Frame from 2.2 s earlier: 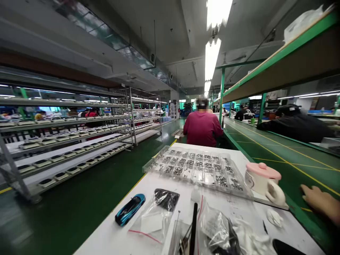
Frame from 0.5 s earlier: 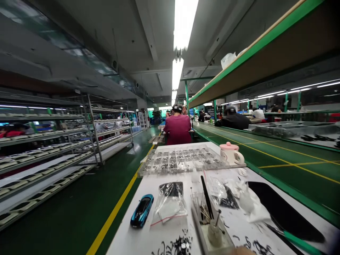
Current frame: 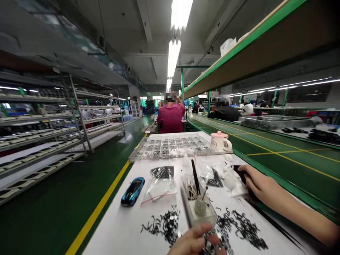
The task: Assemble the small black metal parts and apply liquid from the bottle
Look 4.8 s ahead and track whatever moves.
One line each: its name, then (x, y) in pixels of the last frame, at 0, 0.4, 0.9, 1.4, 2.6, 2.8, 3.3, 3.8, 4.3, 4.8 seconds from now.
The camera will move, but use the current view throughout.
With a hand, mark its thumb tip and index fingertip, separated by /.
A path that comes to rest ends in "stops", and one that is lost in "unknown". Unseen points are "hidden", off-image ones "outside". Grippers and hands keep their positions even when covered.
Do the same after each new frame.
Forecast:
small black and silver metal assembly: hidden hidden (214, 249) (211, 248) (203, 229) (202, 226) (209, 229) (214, 237) (220, 246) (225, 251)
small flat black part: hidden hidden (242, 171) (226, 196) stops
right hand: (244, 175)/(238, 172) (246, 172)/(242, 171) (242, 174)/(236, 168) (227, 196)/(226, 195) (230, 217)/(231, 226) (229, 213)/(232, 225) (231, 228)/(239, 241) (232, 232)/(229, 242) (239, 232)/(240, 236) outside

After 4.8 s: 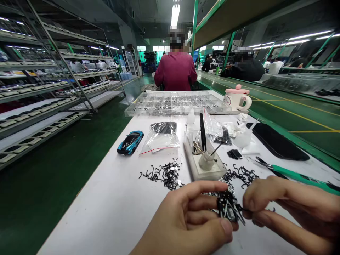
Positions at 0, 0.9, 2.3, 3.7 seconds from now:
small black and silver metal assembly: (228, 206) (234, 217) (239, 219) (248, 235)
left hand: (240, 227)/(227, 191) (241, 228)/(233, 200) (241, 230)/(244, 201) (243, 236)/(248, 211)
right hand: (250, 214)/(251, 220) (246, 214)/(257, 232) (249, 213)/(254, 226) (253, 225)/(258, 237)

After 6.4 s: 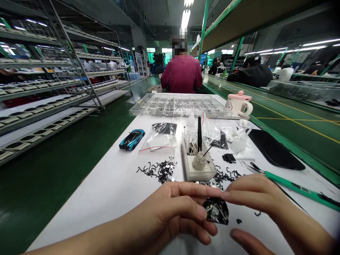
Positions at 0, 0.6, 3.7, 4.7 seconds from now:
small black and silver metal assembly: (216, 210) (219, 220) (208, 229) (206, 227)
translucent squeeze bottle with nozzle: (239, 142) (239, 142) outside (280, 250)
left hand: (211, 218)/(221, 196) (215, 224)/(220, 197) (214, 250)/(202, 214) (213, 245)/(200, 210)
right hand: (234, 224)/(224, 200) (229, 231)/(222, 223) (259, 241)/outside (293, 253)/(256, 251)

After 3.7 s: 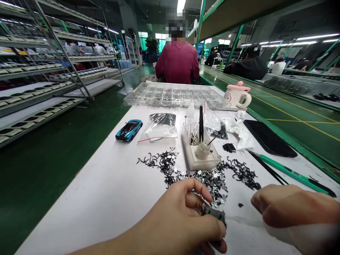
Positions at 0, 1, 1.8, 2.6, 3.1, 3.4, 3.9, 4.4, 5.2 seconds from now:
small black and silver metal assembly: (215, 215) (213, 213) (209, 205) (208, 202) (208, 201) (208, 201) (207, 200) (209, 203) (204, 199)
translucent squeeze bottle with nozzle: (297, 234) (295, 231) (304, 147) (281, 150) (272, 152) (274, 152) (270, 150) (288, 123) (238, 133)
thin metal applicator rod: (211, 142) (211, 142) (211, 142) (236, 177) (235, 177) (234, 179) (232, 175) (232, 139) (207, 138)
left hand: (223, 235)/(208, 202) (222, 230)/(205, 198) (218, 222)/(201, 193) (215, 219)/(199, 190) (215, 216)/(200, 190) (214, 213)/(199, 189) (214, 214)/(199, 189) (217, 222)/(199, 190) (216, 222)/(199, 188)
right hand: (267, 223)/(264, 239) (312, 233)/(269, 233) (254, 143)/(241, 122) (251, 137)/(263, 153) (244, 139)/(257, 159) (247, 141)/(258, 159) (242, 140)/(255, 158) (255, 113)/(260, 128) unknown

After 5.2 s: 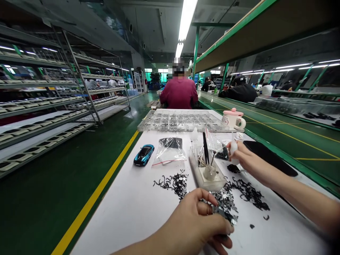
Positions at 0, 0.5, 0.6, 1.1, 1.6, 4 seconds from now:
small black and silver metal assembly: (220, 213) (209, 184) (201, 172) (192, 165) (201, 172) (232, 205)
translucent squeeze bottle with nozzle: (238, 155) (226, 158) (226, 158) hidden hidden hidden
left hand: (232, 231)/(215, 205) (219, 187)/(205, 179) (210, 174)/(198, 168) (200, 168)/(193, 162) (201, 168)/(204, 168) (234, 217)/(229, 196)

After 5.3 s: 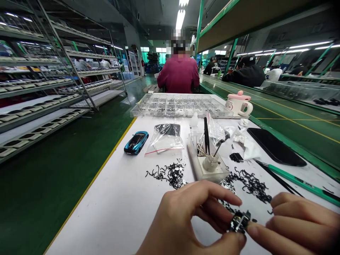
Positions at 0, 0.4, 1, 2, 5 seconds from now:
small black and silver metal assembly: (239, 222) (237, 217) (230, 205) (247, 222) (242, 247)
left hand: (249, 246)/(244, 211) (238, 236)/(244, 210) (238, 216)/(221, 189) (247, 224)/(264, 213) (242, 244)/(209, 213)

